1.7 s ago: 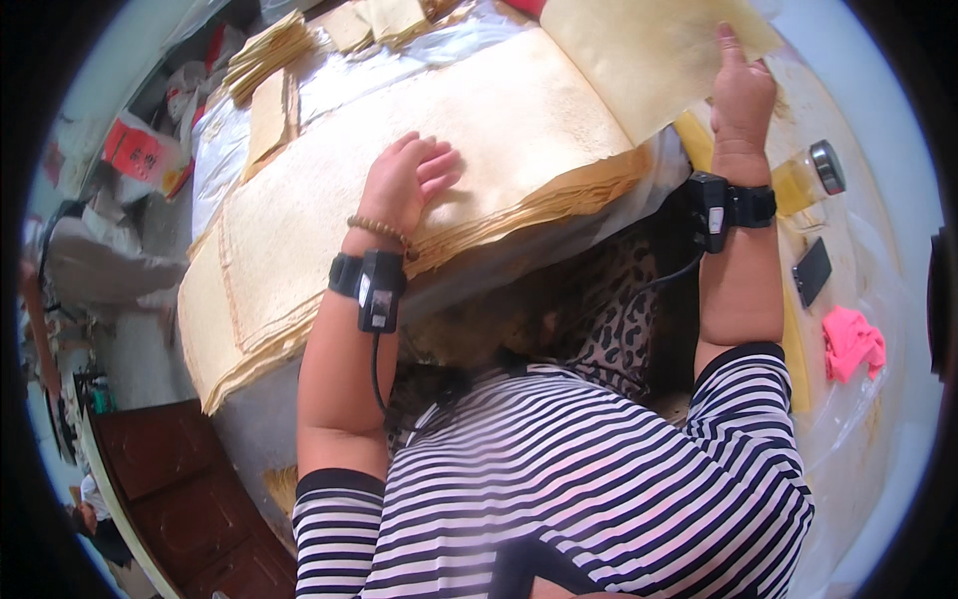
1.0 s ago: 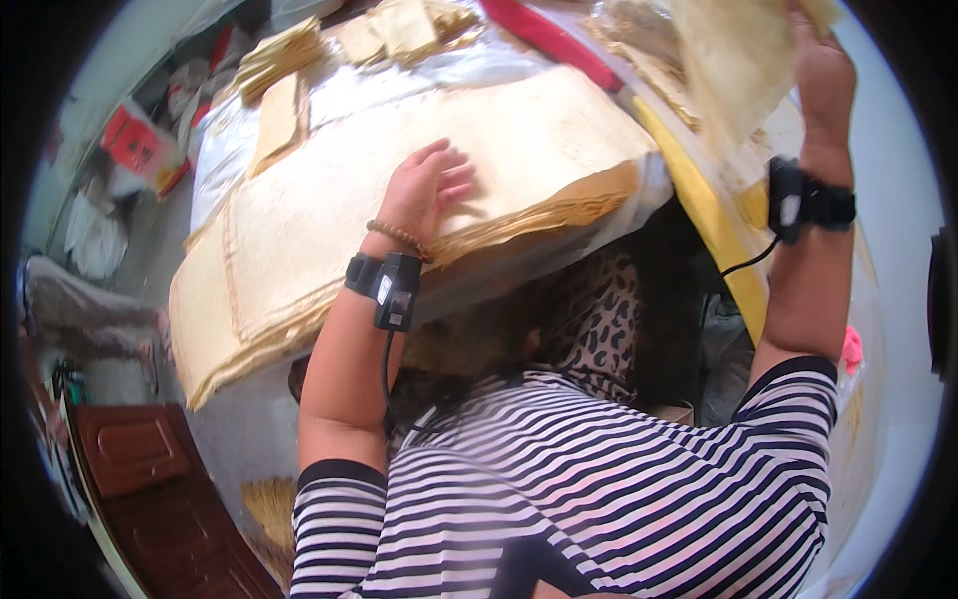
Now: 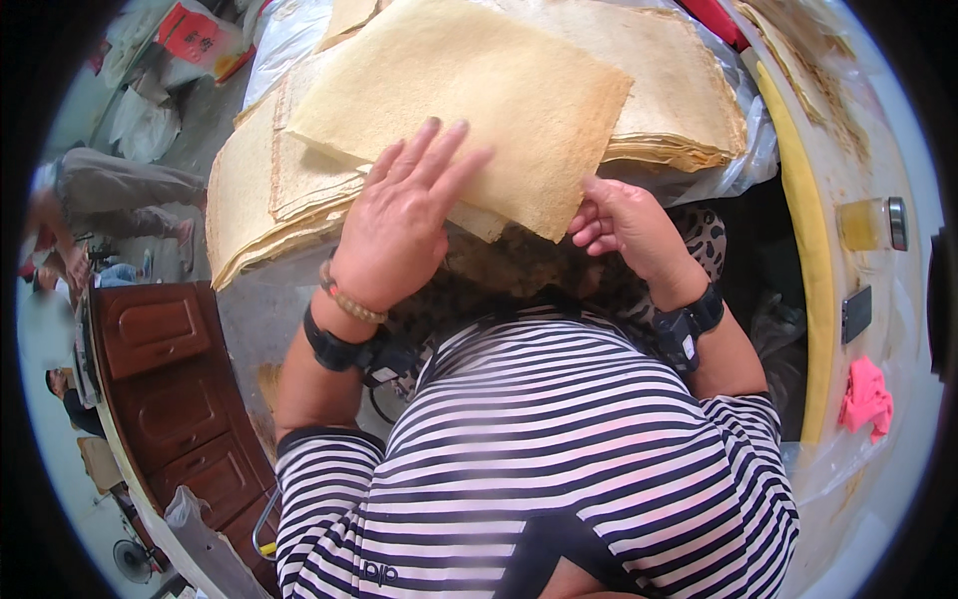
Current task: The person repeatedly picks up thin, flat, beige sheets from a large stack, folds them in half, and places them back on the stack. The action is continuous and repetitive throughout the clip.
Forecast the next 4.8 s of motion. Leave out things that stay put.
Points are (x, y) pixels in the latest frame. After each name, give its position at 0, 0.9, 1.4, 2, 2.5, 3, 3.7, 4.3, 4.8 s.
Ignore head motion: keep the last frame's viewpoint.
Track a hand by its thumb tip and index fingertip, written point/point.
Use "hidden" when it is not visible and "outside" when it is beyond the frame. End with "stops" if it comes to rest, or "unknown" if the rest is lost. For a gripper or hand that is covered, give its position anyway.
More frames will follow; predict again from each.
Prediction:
thin beige sheet: (472, 105) (401, 91) (387, 93) (396, 104) (400, 108) (406, 112) (391, 121) (410, 76) outside
left hand: (431, 211)/(478, 150) (359, 132)/(368, 137) (351, 119)/(304, 101) (340, 182)/(353, 155) (305, 144)/(305, 151) (443, 136)/(397, 80) (413, 170)/(367, 114) (333, 133)/(356, 92) (328, 10)/(316, 10)
right hand: (587, 173)/(570, 205) (447, 146)/(422, 104) (431, 143)/(413, 99) (508, 100)/(484, 86) (478, 51)/(479, 55) (474, 55)/(492, 58) (429, 143)/(425, 86) (497, 68)/(470, 40) (528, 84)/(525, 52)

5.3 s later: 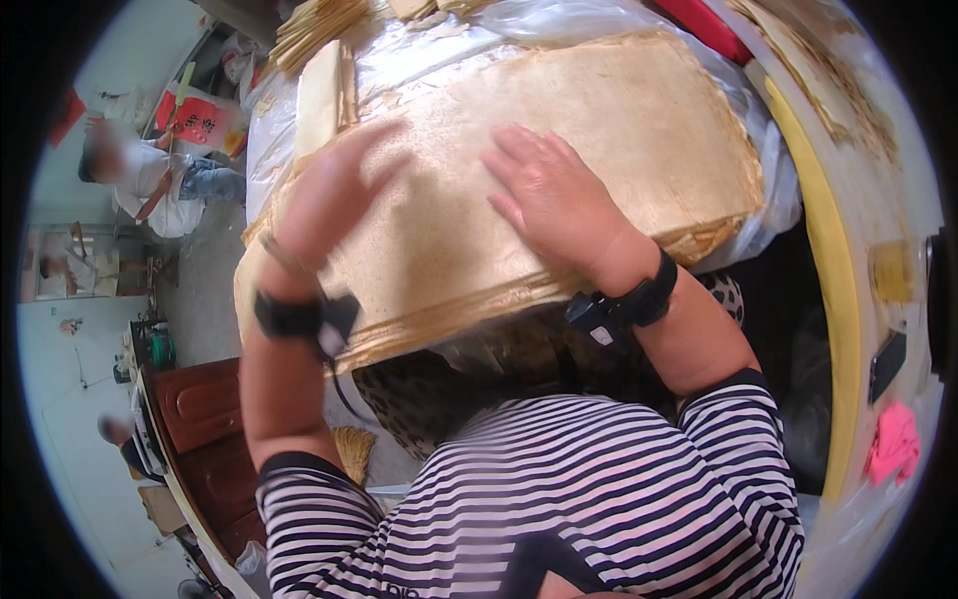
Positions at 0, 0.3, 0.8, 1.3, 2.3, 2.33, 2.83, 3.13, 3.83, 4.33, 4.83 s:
torn beige sheet piece: hidden hidden hidden hidden (485, 75) (485, 75) (500, 63) outside outside outside (537, 13)
thin beige sheet: (516, 180) (516, 180) (516, 180) (516, 180) (512, 181) (507, 176) (508, 163) (508, 176) (546, 174) (530, 160) (449, 179)
left hand: (401, 165)/(393, 125) (467, 274)/(450, 228) (465, 262)/(445, 219) (464, 265)/(444, 224) (464, 166)/(474, 105) (433, 144)/(442, 81) (456, 75)/(457, 65) outside outside outside (627, 309)/(623, 259)
right hand: (497, 195)/(488, 153) (624, 203)/(603, 176) (740, 220)/(713, 203) (733, 182)/(707, 189) (699, 135)/(672, 146) (697, 136)/(671, 147) (678, 152)/(660, 157) (675, 156)/(662, 152) (664, 158)/(648, 165) (665, 162)/(647, 161) (682, 62)/(665, 60)

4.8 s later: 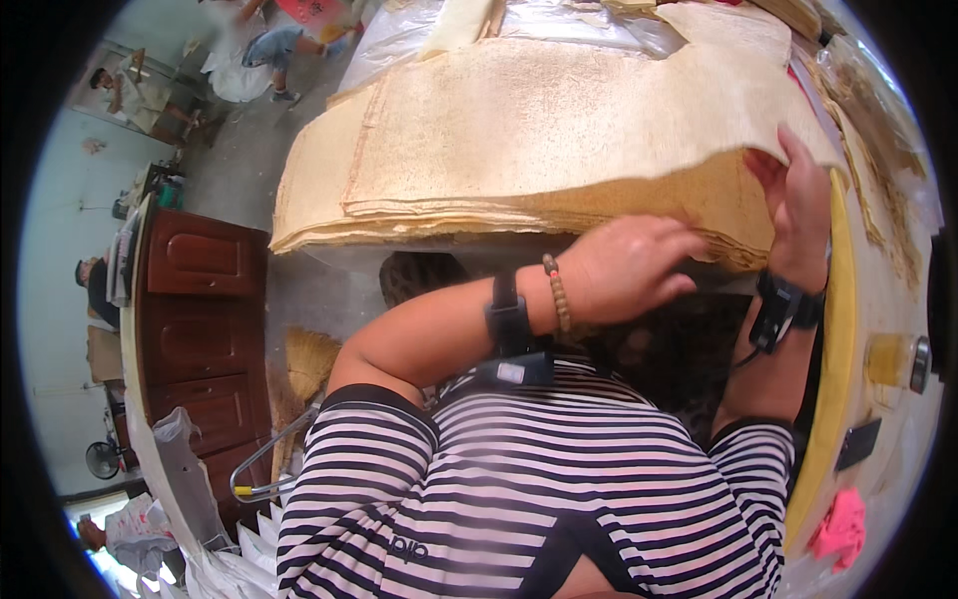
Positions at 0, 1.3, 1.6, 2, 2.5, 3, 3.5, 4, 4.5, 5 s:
thin beige sheet: (576, 120) (488, 40) (590, 127) (563, 148) (563, 144) (665, 181) (653, 176) (629, 182) (552, 149) (525, 128)
left hand: (680, 281)/(689, 242) (391, 108)/(416, 100) (412, 148)/(416, 148) (331, 155)/(340, 150) (399, 87)/(397, 73) (687, 267)/(699, 258) (647, 205)/(653, 159) (542, 169)/(593, 130) (498, 220)/(514, 201) (473, 144)/(476, 145)

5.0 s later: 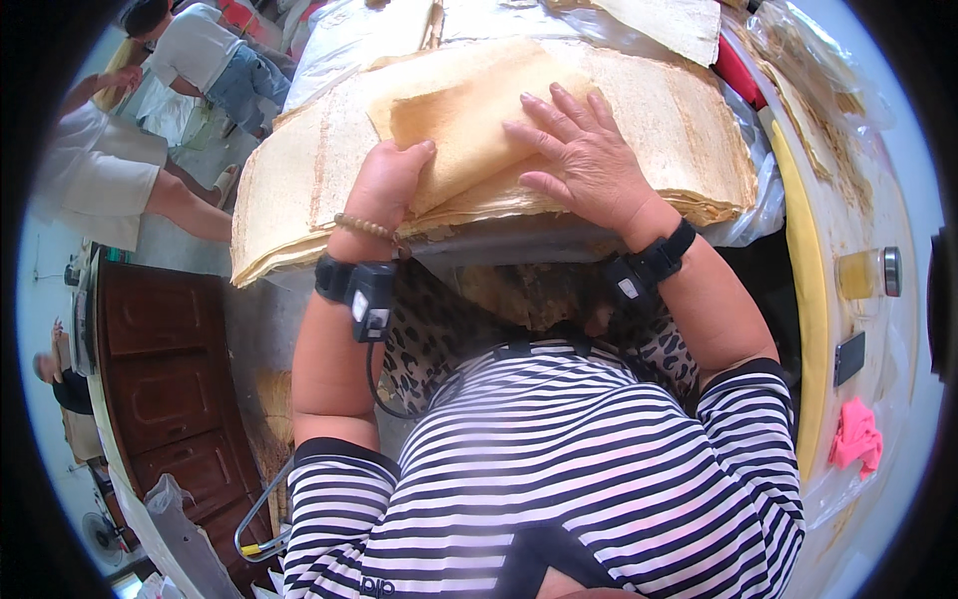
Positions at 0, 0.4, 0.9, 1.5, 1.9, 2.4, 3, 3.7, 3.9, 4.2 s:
thin beige sheet: (479, 123) (479, 106) (470, 106) (496, 139) (469, 131) (479, 129) (462, 142) outside (387, 1) (402, 21)
left hand: (432, 143)/(433, 145) (486, 179)/(462, 124) (461, 186)/(466, 144) (410, 186)/(419, 170) (368, 154)/(379, 158) (476, 156)/(447, 100) (484, 190)/(451, 126) (351, 43)/(362, 22) (376, 35)/(368, 32) (397, 45)/(392, 39)
right hand: (521, 174)/(511, 123) (522, 173)/(516, 128) (542, 151)/(528, 114) (580, 158)/(568, 142) (561, 115)/(560, 125) (549, 111)/(558, 120) (473, 152)/(477, 106) (586, 139)/(597, 98) (582, 156)/(593, 112) (577, 152)/(588, 112)

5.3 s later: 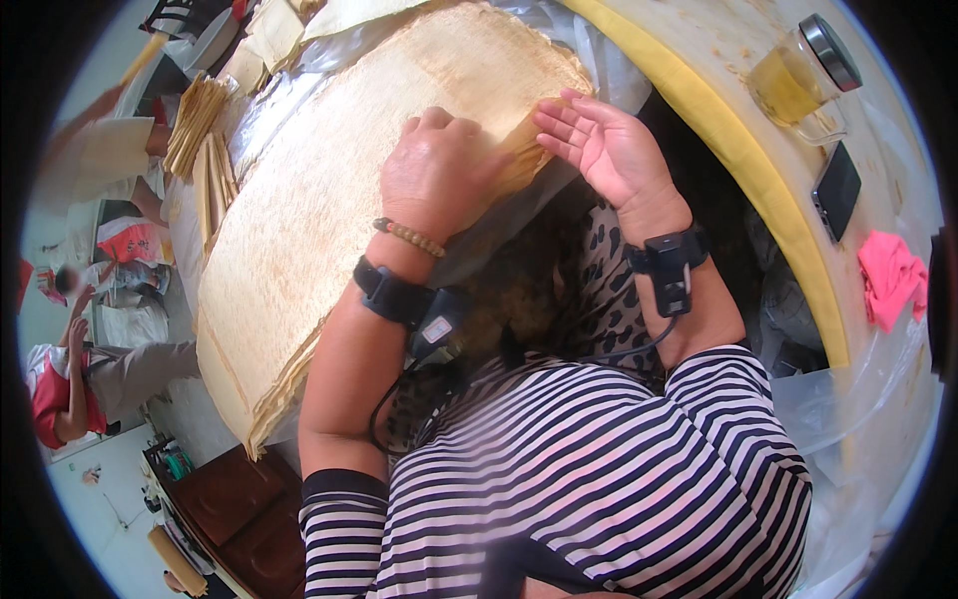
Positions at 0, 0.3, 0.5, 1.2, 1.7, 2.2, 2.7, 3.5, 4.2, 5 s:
thin beige sheet: (374, 172) (383, 169) (384, 159) (392, 136) (295, 108) (245, 279) (249, 301) (237, 308) (171, 357) (140, 328)
left hand: (496, 154)/(474, 140) (496, 125)/(488, 131) (474, 101)/(468, 111) (428, 55)/(415, 65) (308, 91)/(313, 99) (247, 345)/(256, 334) (255, 363)/(269, 354) (326, 330)/(255, 309) (158, 393)/(155, 383) (170, 354)/(169, 357)
right hand: (576, 102)/(557, 95) (541, 138)/(529, 129) (514, 143)/(523, 129) (439, 100)/(444, 81) (430, 116)/(418, 86) (274, 201)/(312, 184) (245, 227)/(300, 209) (265, 168)/(283, 226) (293, 295)/(277, 278) (264, 280)/(262, 260)

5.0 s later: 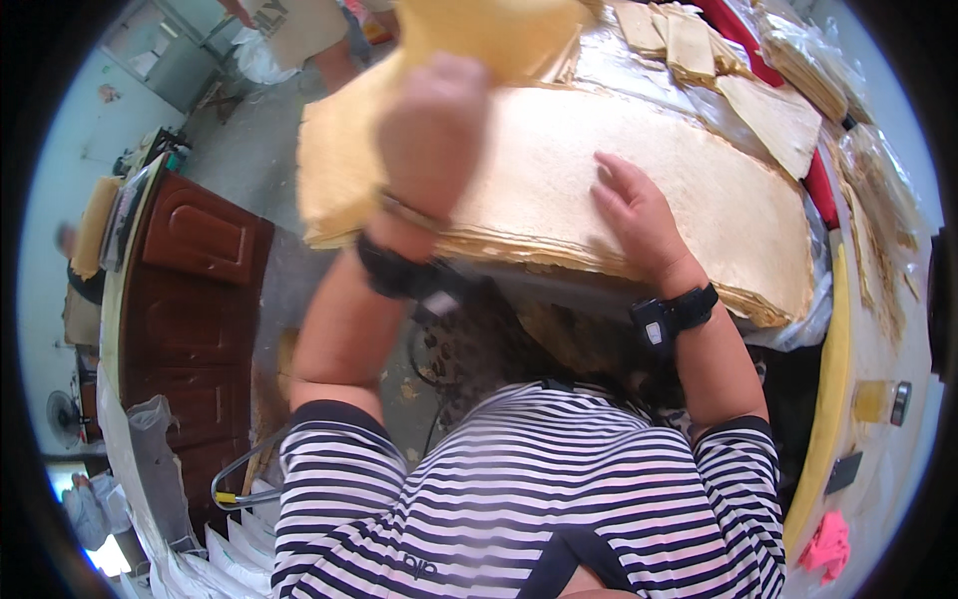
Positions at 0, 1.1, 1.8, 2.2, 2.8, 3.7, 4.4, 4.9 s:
thin beige sheet: (486, 37) (574, 169) (608, 191) (635, 191) (623, 168) (636, 170) (635, 188) (639, 191)
left hand: (474, 90)/(468, 89) (493, 247)/(457, 206) (572, 363)/(613, 298) (534, 253)/(569, 215) (566, 168)/(539, 178) (563, 201)/(576, 180) (557, 156)/(537, 157) (651, 235)/(652, 164)
right hand: (606, 176)/(596, 157) (549, 246)/(542, 202) (677, 274)/(662, 256) (704, 245)/(695, 235) (689, 198)/(689, 198) (696, 232)/(689, 213) (710, 196)/(706, 202) (669, 196)/(696, 159)

